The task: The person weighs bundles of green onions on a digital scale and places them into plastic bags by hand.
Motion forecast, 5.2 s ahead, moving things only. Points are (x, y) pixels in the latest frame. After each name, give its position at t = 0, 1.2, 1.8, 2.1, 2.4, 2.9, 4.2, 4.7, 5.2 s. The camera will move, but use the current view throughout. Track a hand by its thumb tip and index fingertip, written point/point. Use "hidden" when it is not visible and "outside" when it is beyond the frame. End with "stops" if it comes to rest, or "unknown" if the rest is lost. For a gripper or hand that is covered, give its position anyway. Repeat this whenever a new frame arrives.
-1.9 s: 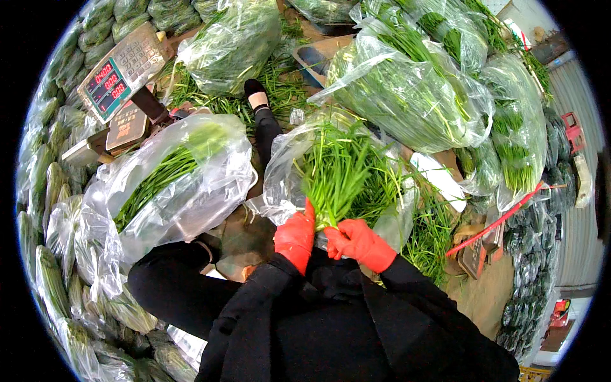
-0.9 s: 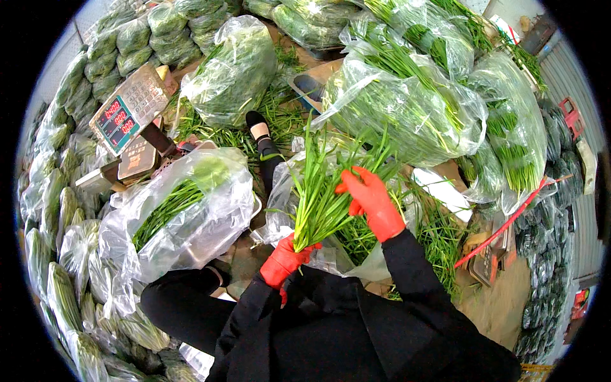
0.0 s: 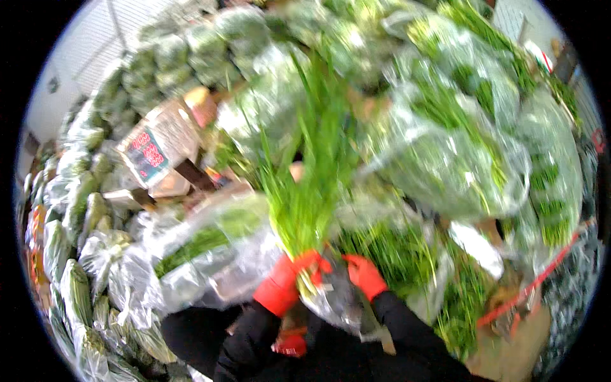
bunch of green onions: (305, 186) (340, 254) (350, 234) (350, 242) (358, 242) (328, 245) (322, 257) (329, 250) (342, 239)
small handful of green onions: hidden hidden hidden hidden hidden hidden (404, 256) (431, 252) (456, 223)
left hand: (313, 251)/(325, 251) (357, 292)/(362, 300) (372, 279)/(375, 288) (371, 279)/(374, 289) (365, 279)/(379, 273) (334, 274)/(344, 261) (331, 305)/(337, 296) (340, 295)/(344, 284) (350, 289)/(354, 275)
right hand: (350, 263)/(345, 256) (365, 280)/(367, 272) (374, 276)/(373, 249) (379, 249)/(375, 220) (336, 92)/(331, 29) (400, 291)/(402, 286) (424, 254)/(421, 248) (465, 242)/(468, 234) (460, 247)/(461, 246)

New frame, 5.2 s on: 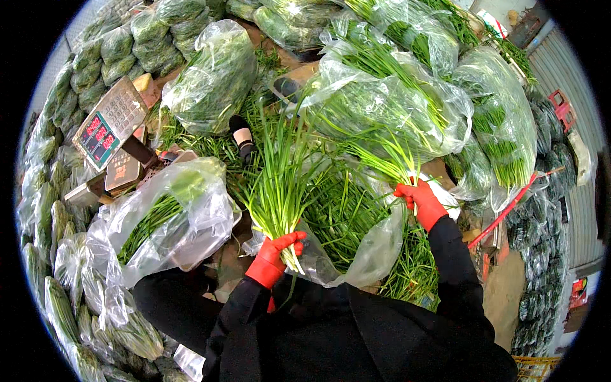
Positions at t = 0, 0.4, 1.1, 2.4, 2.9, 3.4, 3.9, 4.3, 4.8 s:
bunch of green onions: (279, 189) (288, 205) (289, 212) (279, 214) (281, 209) (281, 207) (280, 210) (262, 193) (254, 210)
small handful of green onions: (391, 162) (335, 189) hidden hidden hidden hidden hidden hidden hidden
left hand: (295, 236)/(297, 224) (310, 238)/(312, 231) (305, 253)/(309, 233) (304, 244)/(302, 229) (301, 246)/(302, 230) (296, 242)/(301, 225) (294, 244)/(299, 239) (280, 238)/(285, 231) (269, 251)/(273, 245)
right hand: (400, 185)/(401, 185) (341, 227)/(348, 218) (309, 219)/(311, 212) (311, 237)/(315, 227) (352, 251)/(351, 245) (450, 242)/(457, 229) (312, 280)/(313, 275) (391, 222)/(396, 205) (329, 194)/(336, 186)

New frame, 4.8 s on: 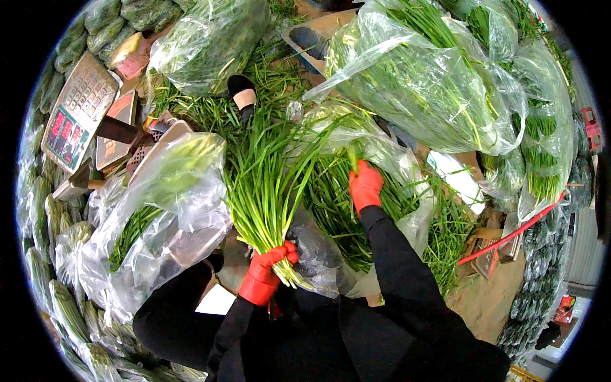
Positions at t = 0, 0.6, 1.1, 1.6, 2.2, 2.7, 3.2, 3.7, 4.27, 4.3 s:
clump of loose green onion leaves: hidden hidden hidden (355, 191) (374, 231) (497, 213) hidden hidden hidden hidden
left hand: (281, 252)/(285, 241) (267, 256)/(272, 240) (268, 256)/(272, 236) (269, 256)/(272, 231) (273, 245)/(281, 234) (269, 238)/(277, 231) (267, 243)/(275, 236) (273, 247)/(280, 236) stops
right hand: (351, 172)/(360, 163) (319, 169)/(314, 147) (358, 263)/(359, 248) (333, 196)/(334, 166) (381, 247)/(392, 230) (503, 222)/(505, 209) (438, 211)/(442, 193) (397, 265)/(398, 263) (357, 257)/(347, 243) (363, 260)/(354, 248)

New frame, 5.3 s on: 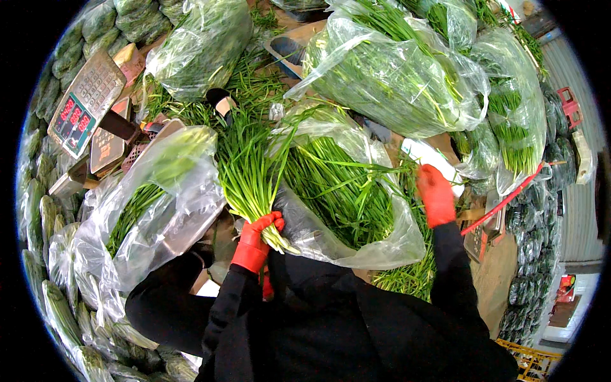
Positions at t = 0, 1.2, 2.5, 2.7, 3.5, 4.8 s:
bunch of green onions: (250, 177) (254, 174) (271, 194) (272, 189) (197, 170) (100, 217)
left hand: (269, 218)/(272, 210) (273, 218)/(276, 208) (291, 249)/(293, 232) (291, 249)/(294, 232) (190, 237)/(175, 219) (94, 310)/(77, 277)
right hand: (422, 175)/(425, 166) (376, 137)/(373, 136) (328, 192)/(325, 182) (318, 203)/(314, 212) (228, 172)/(199, 161) (147, 255)/(137, 241)

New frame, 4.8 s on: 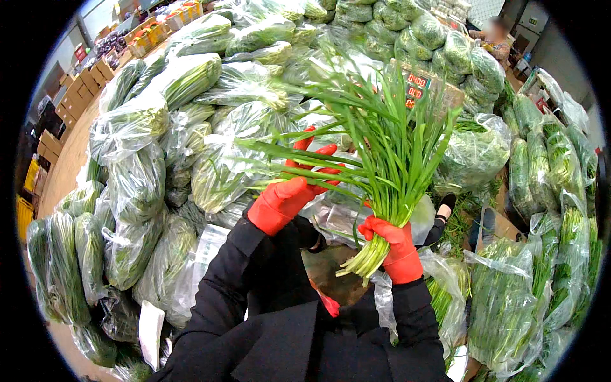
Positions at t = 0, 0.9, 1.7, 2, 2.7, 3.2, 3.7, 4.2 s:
bunch of green onions: (393, 172) (471, 228) (484, 239) (505, 249) (285, 181) (359, 173) (373, 176) (373, 176)
clear plastic bag of sorted green onions: (348, 210) (348, 210) (348, 210) (348, 210) (373, 180) (352, 172) (362, 183) (362, 183)
large open plastic bag of loose green onions: (430, 296) (430, 296) (430, 296) (430, 296) (430, 296) (430, 296) (430, 296) (417, 307)
left hand: (306, 172)/(319, 140) (204, 129)/(202, 126) (413, 275)/(407, 268) (331, 301)/(333, 293) (329, 151)/(338, 140) (317, 126)/(331, 115) (342, 193)/(361, 176) (381, 313)/(385, 308)
right hand: (376, 225)/(369, 204) (452, 264)/(437, 238) (459, 283)/(453, 271) (495, 251)/(488, 233) (346, 194)/(343, 173) (397, 190)/(403, 190) (487, 215)/(474, 206) (435, 292)/(453, 283)

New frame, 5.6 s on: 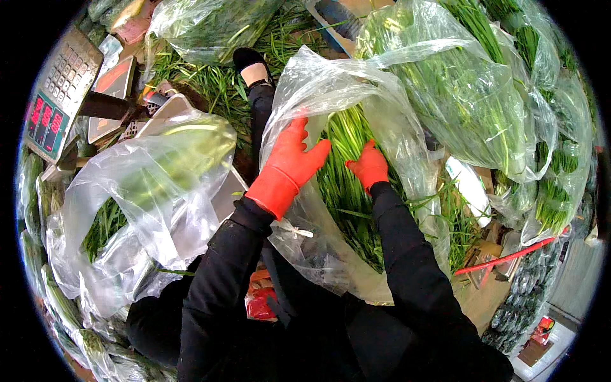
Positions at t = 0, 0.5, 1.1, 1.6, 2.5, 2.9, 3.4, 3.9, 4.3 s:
bunch of green onions: (349, 153) (373, 198) (341, 252) (345, 247) (450, 297) (480, 275) (346, 270) (392, 234) (374, 247)
large open plastic bag of loose green onions: (346, 177) (355, 207) stops
left hand: (325, 146)/(302, 114) (308, 224)/(307, 162) (331, 278)/(341, 238) (338, 281)/(350, 240) (360, 295)/(363, 255) (360, 303)/(380, 303) (346, 320)/(360, 309) (360, 287)/(363, 265) (365, 320)/(374, 288)
right hand: (350, 161)/(371, 142) (386, 243)/(396, 227) (373, 281)/(386, 253) (386, 170)/(335, 182) (506, 260)/(539, 210) (517, 307)/(554, 273) (345, 345)/(352, 318) (390, 285)/(364, 265) (394, 265)/(367, 255)

